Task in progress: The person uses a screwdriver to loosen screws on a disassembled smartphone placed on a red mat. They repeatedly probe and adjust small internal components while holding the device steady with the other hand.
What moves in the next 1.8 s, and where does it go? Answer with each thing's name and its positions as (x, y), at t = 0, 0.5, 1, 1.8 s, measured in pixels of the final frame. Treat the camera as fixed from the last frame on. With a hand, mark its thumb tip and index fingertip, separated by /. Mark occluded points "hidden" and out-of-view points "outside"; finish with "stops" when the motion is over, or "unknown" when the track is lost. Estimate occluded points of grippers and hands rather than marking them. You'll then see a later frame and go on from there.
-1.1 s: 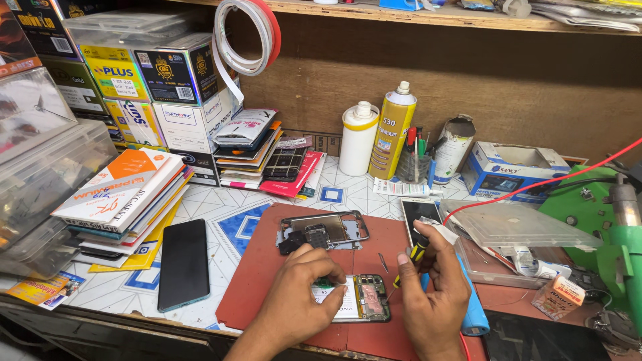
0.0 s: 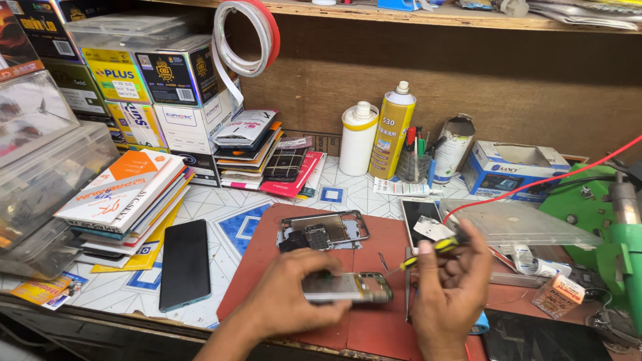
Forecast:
disassembled smartphone: (343, 288) (339, 259) stops
yellow and black screwdriver: (431, 251) (444, 250) (430, 248) (429, 252)
left hand: (341, 304)/(337, 276) (332, 253)/(328, 250) stops
right hand: (426, 248)/(465, 224) (436, 244)/(480, 226) (425, 245)/(465, 225) (424, 250)/(454, 241)

